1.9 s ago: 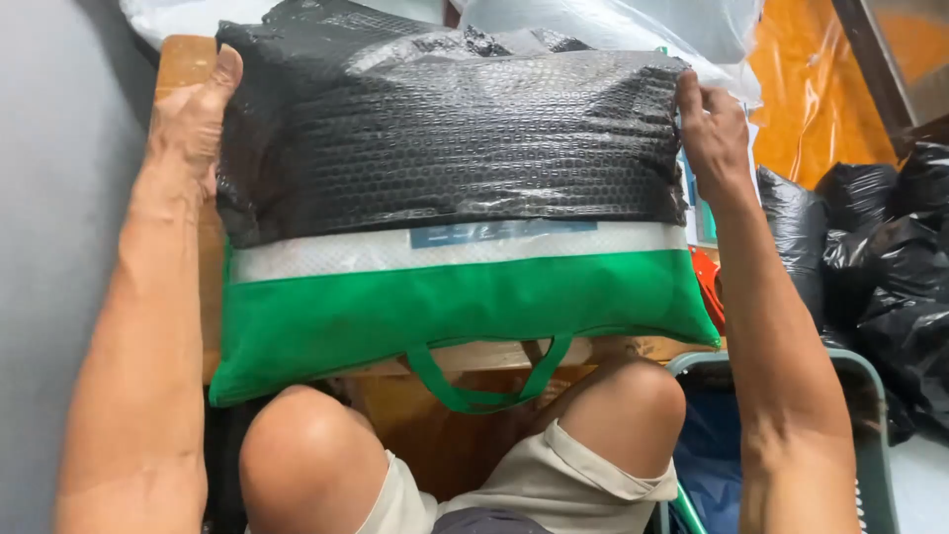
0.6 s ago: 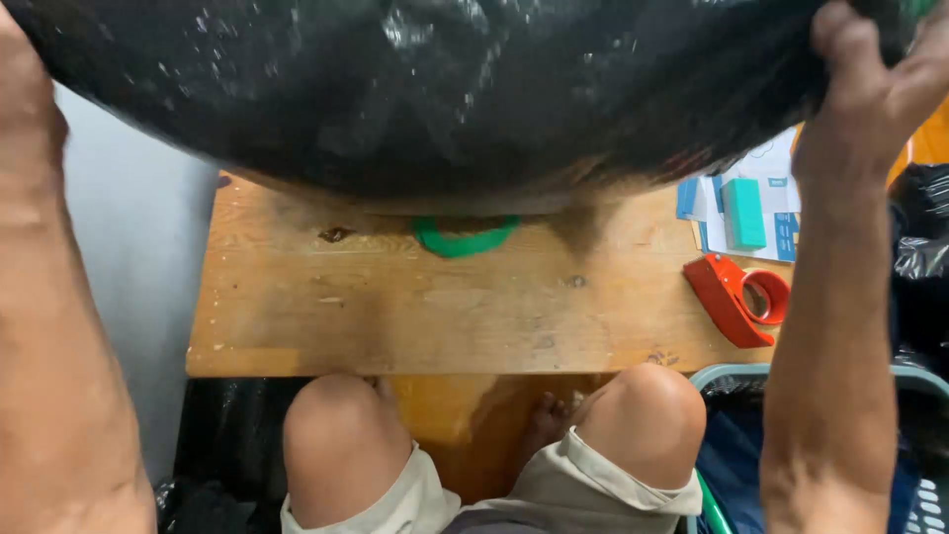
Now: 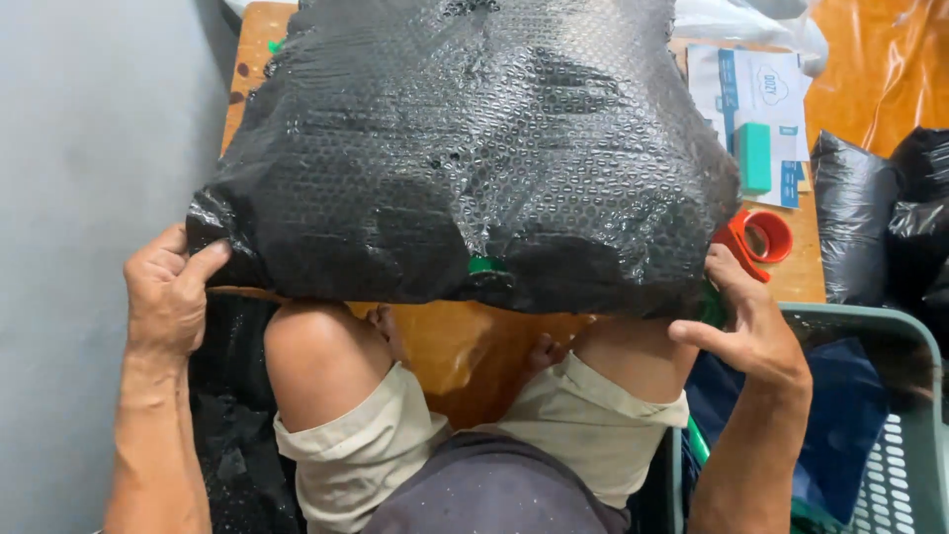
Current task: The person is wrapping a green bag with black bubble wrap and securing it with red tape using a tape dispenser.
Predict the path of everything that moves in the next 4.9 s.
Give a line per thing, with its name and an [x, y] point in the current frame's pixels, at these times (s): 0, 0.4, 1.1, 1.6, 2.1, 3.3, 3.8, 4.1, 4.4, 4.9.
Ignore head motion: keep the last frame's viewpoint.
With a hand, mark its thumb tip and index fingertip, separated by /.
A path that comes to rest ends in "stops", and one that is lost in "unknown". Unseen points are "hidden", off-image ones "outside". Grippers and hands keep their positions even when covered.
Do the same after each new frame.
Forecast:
green pillow bag: [467, 178] [465, 188] [468, 187] [471, 161] [481, 141] [486, 157] [528, 1] hidden hidden hidden
black bubble wrap sheet: [467, 163] [459, 174] [469, 180] [471, 151] [482, 126] [487, 136] outside [508, 118] [511, 167] [483, 172]
left hand: [221, 254]/[223, 224] [217, 247]/[210, 243] [197, 238]/[210, 210] [224, 111]/[228, 125] outside/[253, 18] [313, 7]/[309, 9] outside [224, 184]/[224, 205] [225, 252]/[215, 232] [244, 241]/[225, 230]
right hand: [673, 336]/[669, 261] [681, 302]/[705, 268] [715, 242]/[720, 207] [740, 127]/[739, 113] [673, 7]/[694, 27] [654, 40]/[649, 54] outside [775, 222]/[774, 218] [791, 283]/[768, 262] [719, 233]/[719, 239]

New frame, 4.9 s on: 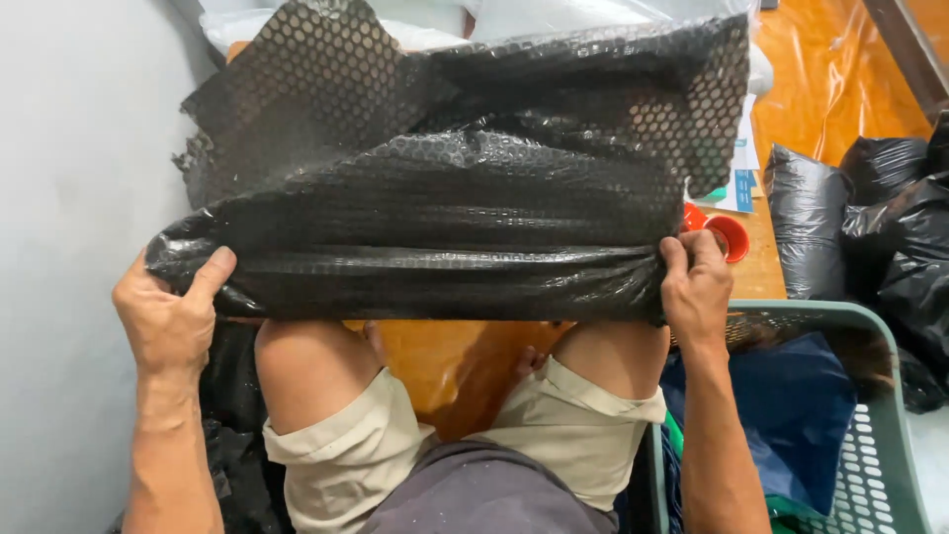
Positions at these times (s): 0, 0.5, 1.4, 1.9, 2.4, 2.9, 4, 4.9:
green pillow bag: hidden [432, 225] [420, 206] [447, 194] [445, 210] [469, 169] [490, 187] [458, 211]
black bubble wrap sheet: [452, 193] [448, 188] [420, 194] [445, 191] [444, 207] [468, 167] [491, 168] [467, 188]
left hand: [220, 260]/[201, 250] [239, 140]/[238, 159] [233, 97]/[215, 99] [265, 95]/[255, 102] [280, 78]/[266, 95] [270, 12]/[271, 3] [162, 142]/[134, 170] [107, 146]/[105, 149]
right hand: [673, 247]/[673, 253] [686, 159]/[690, 180] [666, 110]/[662, 123] [638, 114]/[642, 122] [633, 119]/[629, 133] [706, 60]/[698, 64] [845, 212]/[933, 195] [829, 207]/[822, 220]

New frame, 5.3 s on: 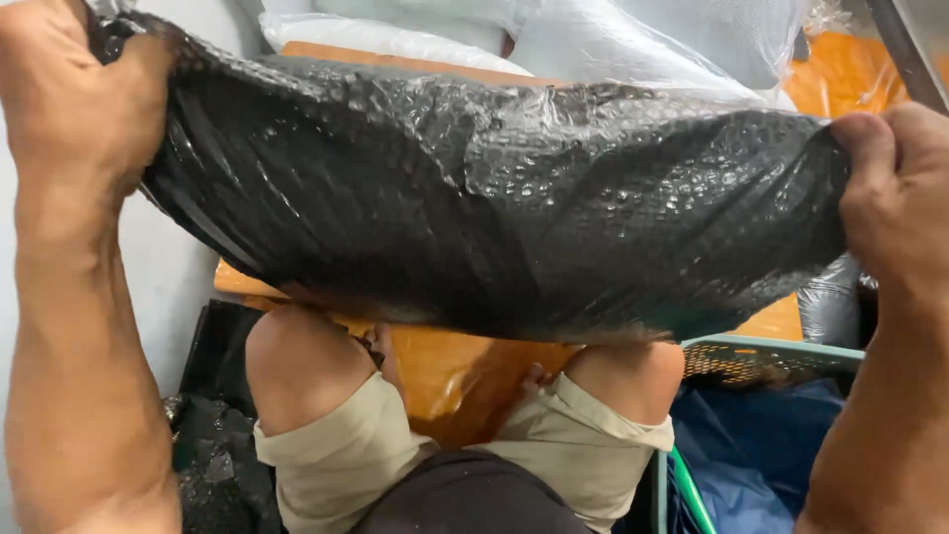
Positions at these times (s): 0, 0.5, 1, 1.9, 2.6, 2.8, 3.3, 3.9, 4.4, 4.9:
green pillow bag: [493, 194] [491, 198] [489, 200] [463, 221] stops
black bubble wrap sheet: [489, 205] [502, 181] [488, 193] [461, 207] [475, 201] [477, 186] [491, 189] [460, 211] stops
left hand: [152, 48]/[144, 36] [253, 10]/outside [292, 57]/[279, 63] [275, 99]/[245, 100] [235, 56]/[213, 6] [188, 58]/[147, 1] [75, 11]/[96, 22] [273, 86]/[269, 94] [255, 95]/[248, 69] [266, 86]/[259, 71]
right hand: [851, 117]/[842, 154] [760, 71]/[752, 96] [687, 95]/[707, 109] [689, 176]/[697, 171] [755, 179]/[764, 135] [796, 208]/[825, 146] [892, 183]/[914, 181] [669, 147]/[673, 151] [701, 179]/[698, 166] [748, 170]/[725, 163]

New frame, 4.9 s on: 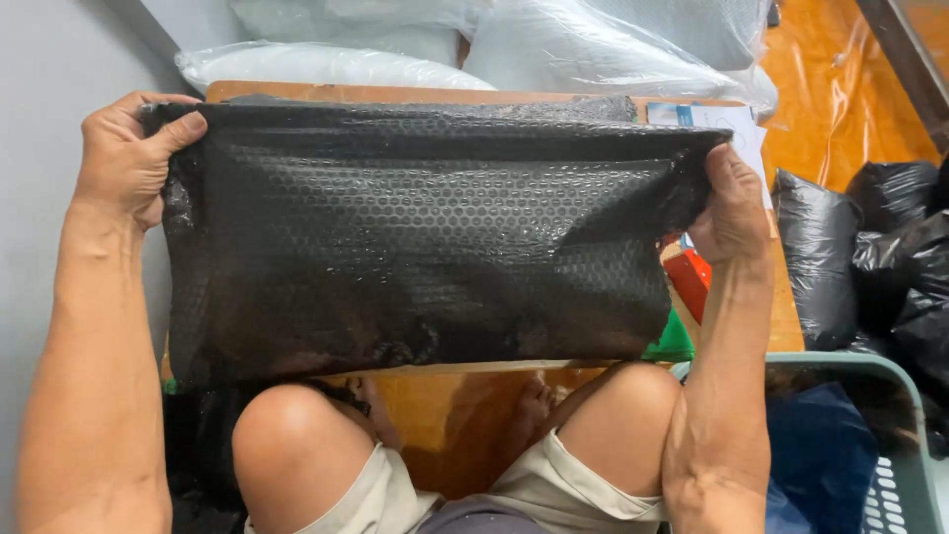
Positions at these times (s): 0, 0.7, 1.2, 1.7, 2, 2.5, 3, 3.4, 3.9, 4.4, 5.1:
green pillow bag: [423, 245] [423, 245] [423, 245] [423, 245] hidden hidden hidden [420, 244] [419, 245] [421, 250] [433, 267]
black bubble wrap sheet: [427, 237] [436, 232] [433, 235] [437, 240] [434, 243] [429, 247] [424, 247] [410, 240] [415, 243] [416, 248] [420, 264]
left hand: [198, 123]/[188, 108] [188, 108]/[179, 109] [213, 126]/[208, 130] [220, 131]/[214, 138] [218, 139]/[209, 148] [436, 129]/[417, 128] [423, 139]/[397, 148] [420, 139]/[397, 146] [419, 138]/[396, 146] [425, 111]/[424, 113] [439, 151]/[436, 149]
right hand: [726, 152]/[702, 144] [728, 134]/[729, 107] [674, 160]/[664, 150] [661, 145]/[658, 139] [636, 157]/[640, 154] [640, 165]/[642, 166] [654, 114]/[672, 92] [562, 144]/[599, 135] [542, 144]/[588, 97] [423, 194]/[449, 139] [485, 173]/[517, 138]

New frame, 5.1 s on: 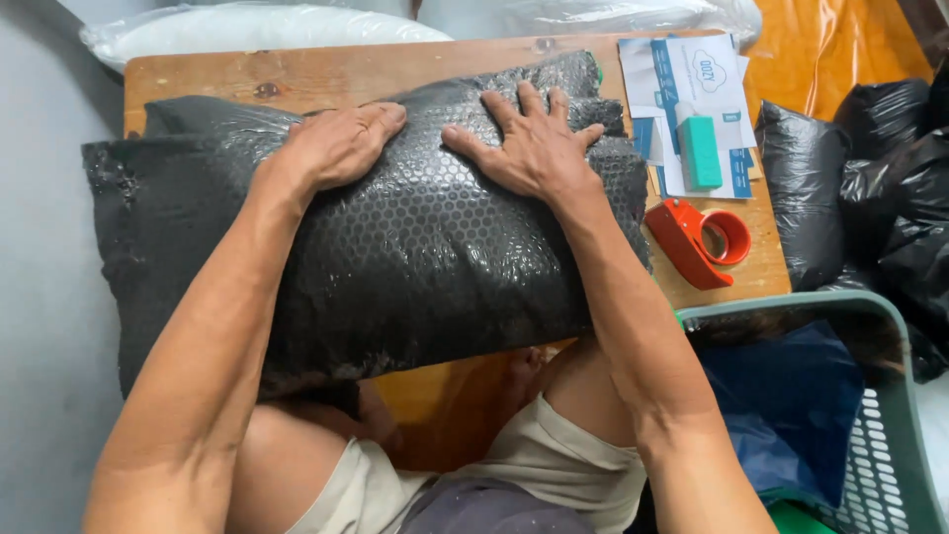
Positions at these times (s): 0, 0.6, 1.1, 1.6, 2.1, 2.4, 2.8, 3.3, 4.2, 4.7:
green pillow bag: [400, 237] [371, 220] [379, 271] [383, 236] [387, 208] [387, 223] [400, 217] [409, 228] [401, 219] [395, 231]
black bubble wrap sheet: [389, 234] [358, 221] [372, 266] [377, 231] [385, 204] [386, 219] [395, 213] [401, 224] [389, 217] [390, 229]
red tape dispenser: [697, 242] [697, 242] [697, 242] [697, 242] [697, 242] [697, 242] [697, 242] [697, 242] [695, 227] [743, 288]
left hand: [395, 109]/[396, 105] [355, 103]/[355, 98] [73, 237]/[73, 211] [173, 379]/[164, 351] [171, 351]/[85, 311] [371, 142]/[366, 92] [414, 89]/[393, 98] [413, 99]/[407, 116] [394, 92]/[389, 100] [447, 79]/[424, 47]
right hand: [446, 131]/[484, 87] [608, 267]/[651, 254] [601, 340]/[635, 309] [609, 315]/[627, 284] [629, 322]/[665, 255] [493, 182]/[510, 113] [433, 149]/[452, 95] [422, 149]/[453, 96] [679, 256]/[703, 234] [723, 325]/[738, 277]

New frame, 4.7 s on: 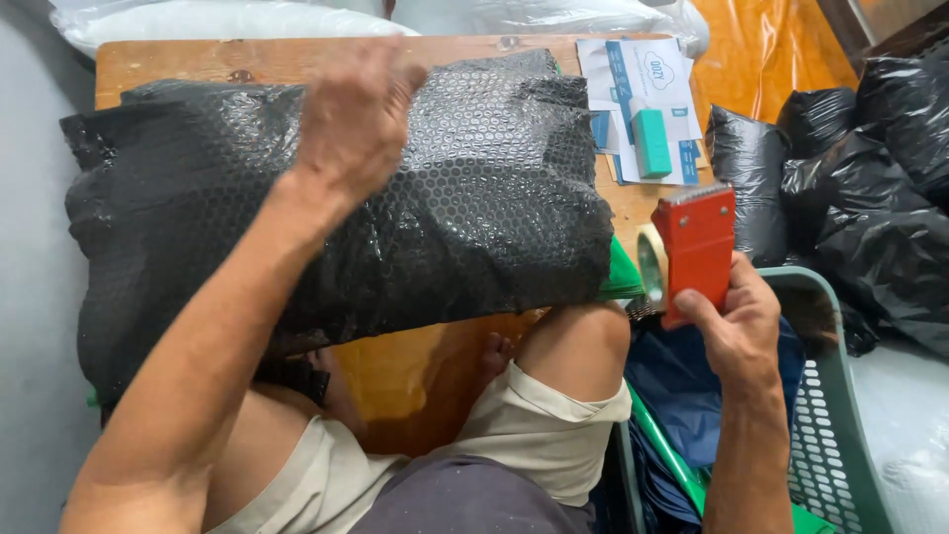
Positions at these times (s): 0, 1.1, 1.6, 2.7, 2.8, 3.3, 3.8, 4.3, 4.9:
red tape dispenser: [691, 255] [495, 355] [495, 378] [526, 337] [527, 333] [529, 309] [659, 237] [669, 207] [670, 241]
piece of clear tape: hidden hidden [441, 297] [519, 325] [523, 320] [528, 295] [537, 326] [464, 252] [470, 232]
left hand: [421, 63]/[401, 34] [466, 304]/[467, 274] [421, 265]/[414, 230] [559, 404]/[604, 386] [559, 396]/[608, 380] [556, 367]/[593, 348] [522, 349]/[515, 285] [428, 252]/[410, 189] [414, 237]/[400, 190]
right hand: [681, 299]/[695, 254] [494, 428]/[498, 362] [495, 433]/[500, 388] [526, 393]/[532, 365] [529, 389]/[534, 358] [528, 362]/[547, 330] [633, 262]/[660, 258] [654, 230]/[683, 214] [537, 277]/[528, 242]

